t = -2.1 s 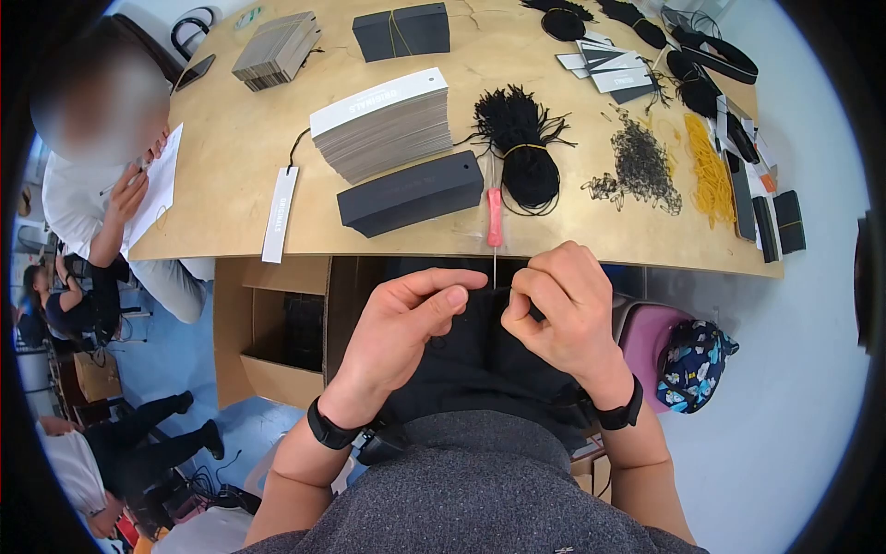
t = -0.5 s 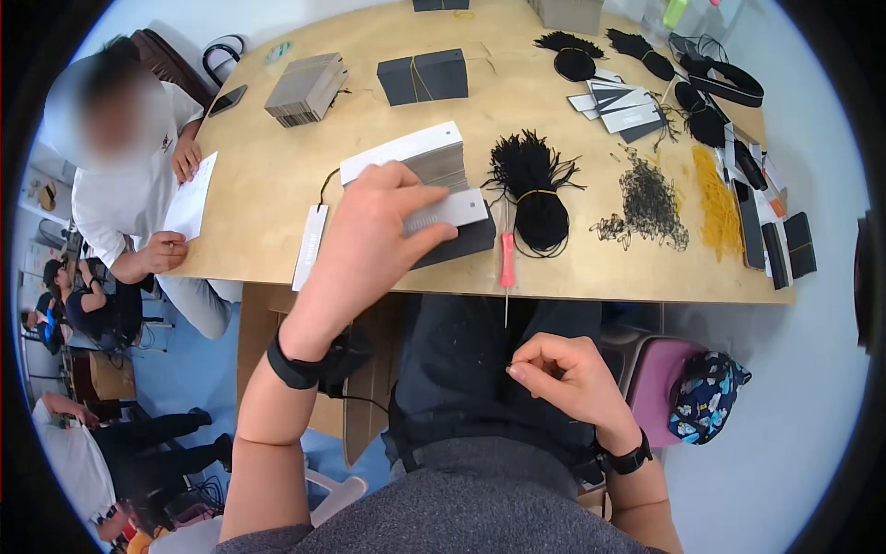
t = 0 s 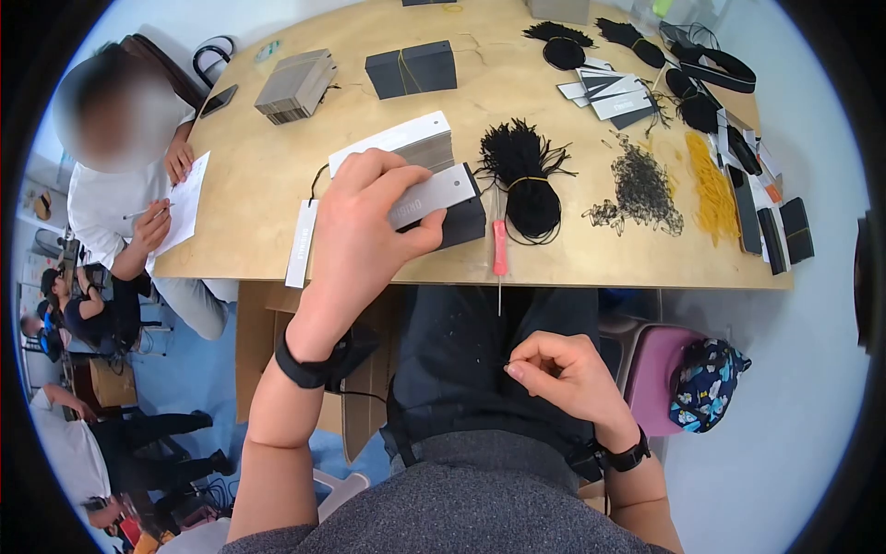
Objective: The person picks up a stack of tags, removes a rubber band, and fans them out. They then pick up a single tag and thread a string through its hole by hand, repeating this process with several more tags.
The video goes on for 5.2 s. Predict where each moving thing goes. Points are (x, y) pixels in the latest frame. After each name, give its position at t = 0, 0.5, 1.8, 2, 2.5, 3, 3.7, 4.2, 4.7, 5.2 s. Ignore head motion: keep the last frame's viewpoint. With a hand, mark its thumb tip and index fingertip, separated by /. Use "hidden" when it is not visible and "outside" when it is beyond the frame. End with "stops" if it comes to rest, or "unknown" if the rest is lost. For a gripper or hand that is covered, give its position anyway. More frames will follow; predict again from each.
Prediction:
white paper hang tag: (426, 197) (476, 318) (470, 343) (459, 345) (444, 340) (443, 337) (453, 361) (321, 318) (310, 226) (303, 243)
black string loop: (505, 361) (518, 364) (495, 345) (491, 335) (483, 334) (468, 343) (526, 335) (363, 282) (322, 174) (318, 177)
left hand: (425, 212)/(420, 177) (477, 335)/(480, 299) (476, 349)/(487, 335) (459, 352)/(474, 334) (448, 349)/(458, 333) (450, 342)/(462, 330) (445, 369)/(473, 338) (314, 324)/(312, 277) (302, 233)/(299, 204) (425, 337)/(441, 322)
right hand: (512, 367)/(516, 369) (527, 365)/(531, 368) (505, 355)/(498, 353) (520, 332)/(510, 315) (503, 321)/(504, 358) (470, 364)/(469, 338) (580, 296)/(565, 301) (534, 319)/(502, 310) (529, 323)/(520, 307) (537, 248)/(537, 243)

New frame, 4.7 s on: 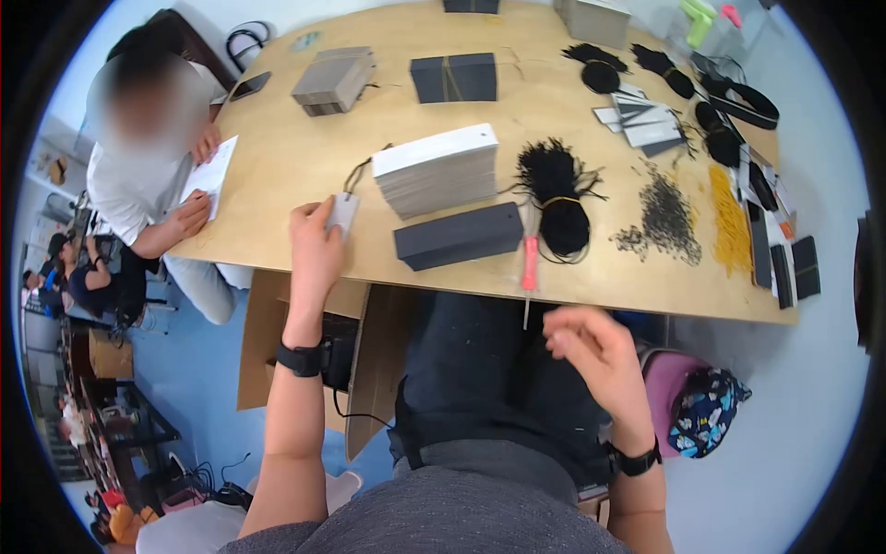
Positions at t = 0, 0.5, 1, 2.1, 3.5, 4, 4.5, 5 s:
black string loop: hidden (556, 253) (544, 287) (538, 324) (531, 333) (527, 315) stops
small black safety pin: hidden hidden hidden hidden (643, 254) (620, 276) (542, 318) (539, 317)
left hand: (331, 228)/(330, 199) (453, 344)/(473, 330) (530, 294)/(558, 305) (524, 325)/(538, 326) (524, 337)/(529, 334) (517, 321)/(523, 318) stops
right hand: (557, 338)/(549, 323) (567, 267)/(569, 263) (534, 352)/(538, 356) (545, 341)/(549, 329) (649, 262)/(651, 263) (624, 278)/(622, 282) (554, 308)/(544, 328) (547, 318)/(550, 309)

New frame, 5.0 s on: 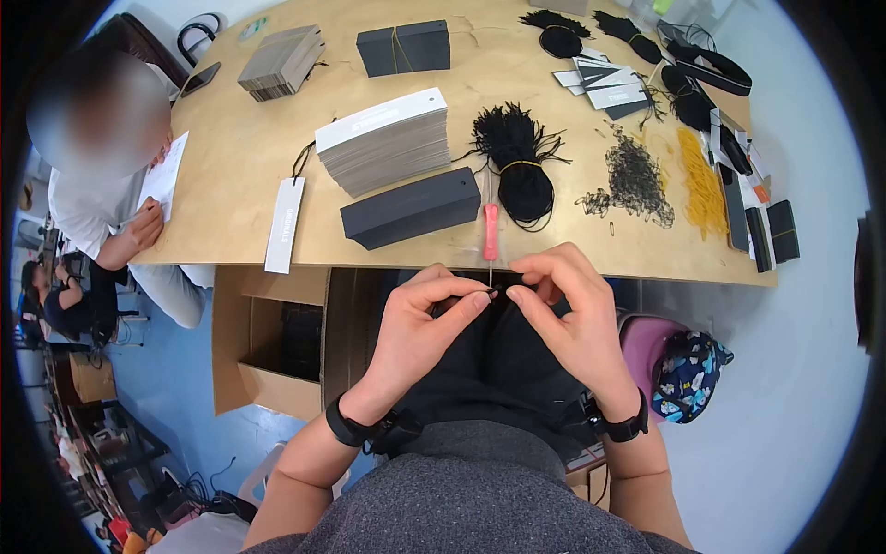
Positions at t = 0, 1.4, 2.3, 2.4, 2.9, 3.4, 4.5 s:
black string loop: (494, 294) (487, 308) (482, 296) (477, 301) (482, 298) (495, 296) (490, 309)
small black safety pin: (503, 289) (495, 301) (486, 289) (485, 290) (483, 296) (498, 294) hidden
left hand: (484, 300)/(486, 288) (473, 307)/(480, 300) (467, 308)/(471, 305) (471, 303)/(470, 300) (473, 303)/(479, 294) (470, 306)/(486, 291) (477, 309)/(485, 283)
right hand: (512, 290)/(514, 280) (512, 310)/(509, 290) (501, 305)/(500, 292) (505, 301)/(507, 285) (494, 309)/(499, 298) (512, 300)/(516, 295) (502, 320)/(492, 279)

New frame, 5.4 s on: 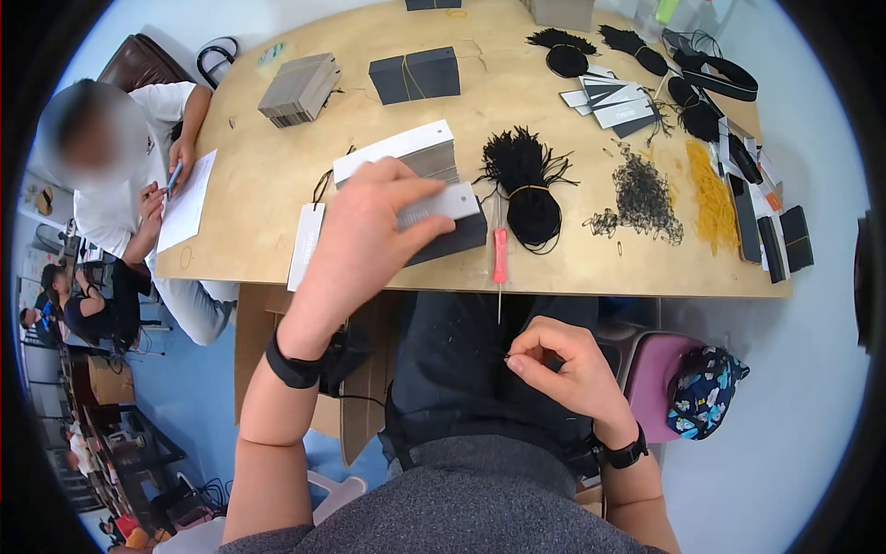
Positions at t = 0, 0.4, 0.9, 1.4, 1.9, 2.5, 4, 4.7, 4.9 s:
white paper hang tag: (393, 147) (393, 147) (476, 319) (479, 323) (474, 329) (481, 321) (481, 319) stops
black string loop: (502, 355) (505, 366) (502, 381) (497, 385) (494, 380) (493, 342) (497, 322) stops
left hand: (438, 221)/(434, 184) (443, 224)/(434, 195) (485, 338)/(486, 301) (487, 337)/(483, 303) (488, 343)/(486, 326) (494, 337)/(494, 320) (489, 327)/(494, 313) (489, 319)/(495, 304) (489, 319)/(495, 302)

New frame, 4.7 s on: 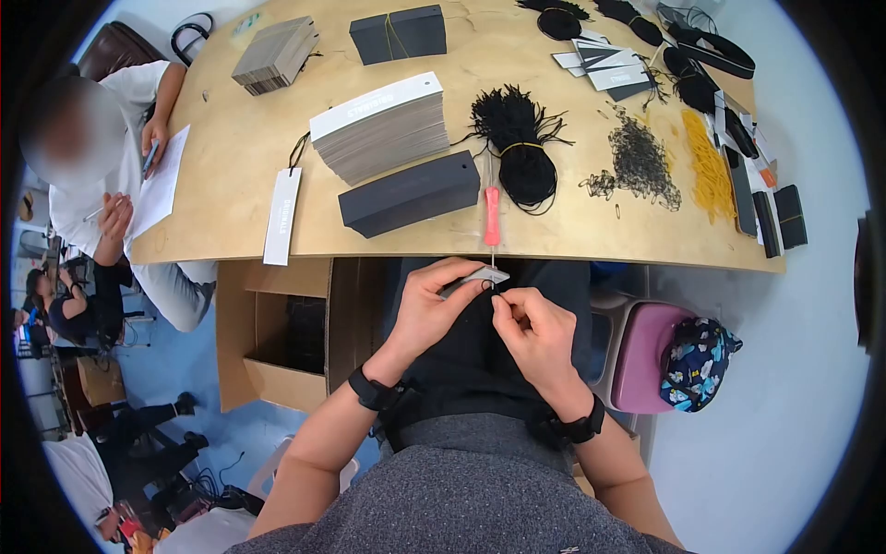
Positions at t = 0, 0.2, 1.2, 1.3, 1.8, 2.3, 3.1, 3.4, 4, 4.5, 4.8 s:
white paper hang tag: (476, 278) (476, 279) (452, 319) (446, 318) (442, 315) (439, 319) (391, 358) (245, 200) (287, 215) stops
black string loop: (490, 288) (494, 291) (489, 310) (497, 307) (471, 321) (509, 288) (475, 313) (239, 132) (299, 150) stops
black string loop: hidden hidden hidden hidden hidden hidden hidden hidden (535, 208) (524, 230) (508, 275)
left hand: (481, 286)/(487, 269) (482, 285)/(487, 267) (457, 329)/(469, 309) (454, 328)/(464, 309) (455, 320)/(465, 297) (450, 324)/(462, 283) (387, 363)/(406, 310) (250, 193)/(244, 162) (297, 243)/(300, 221) (496, 256)/(526, 263) (502, 247)/(528, 257)
right hand: (496, 301)/(508, 304) (499, 299)/(510, 302) (504, 289)/(496, 305) (523, 284)/(511, 315) (476, 339)/(479, 319) (536, 284)/(536, 282) (549, 294)/(532, 296) (526, 323)/(502, 303) (545, 224)/(547, 212) (533, 263)/(540, 254) (498, 365)/(501, 356)

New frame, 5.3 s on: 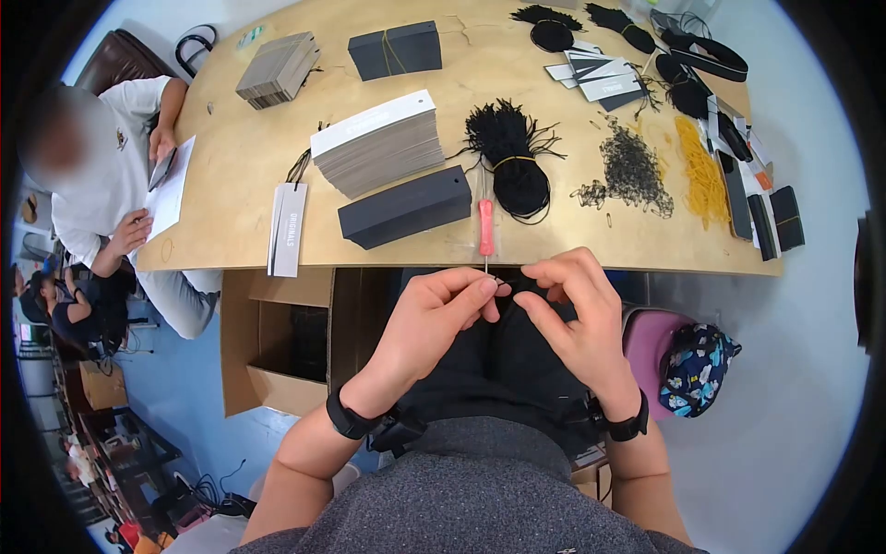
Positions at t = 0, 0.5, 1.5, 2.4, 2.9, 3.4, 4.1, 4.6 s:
black string loop: (505, 287) (503, 294) (496, 288) (492, 287) (494, 288) (479, 286) (485, 291) (478, 294)
small black safety pin: (609, 220) (609, 220) (610, 217) (498, 290) (496, 290) (486, 288) (488, 287) hidden
left hand: (490, 283)/(505, 288) (492, 299)/(505, 291) (488, 290)/(492, 287) (480, 286)/(487, 283) (481, 288)/(489, 285) (459, 296)/(475, 285) (476, 295)/(485, 291) (470, 295)/(482, 294)
right hand: (523, 296)/(534, 275) (512, 305)/(518, 293) (614, 223)/(620, 223) (503, 285)/(497, 308) (506, 297)/(511, 281) (503, 290)/(509, 287) (506, 303)/(501, 277) (497, 305)/(492, 287)

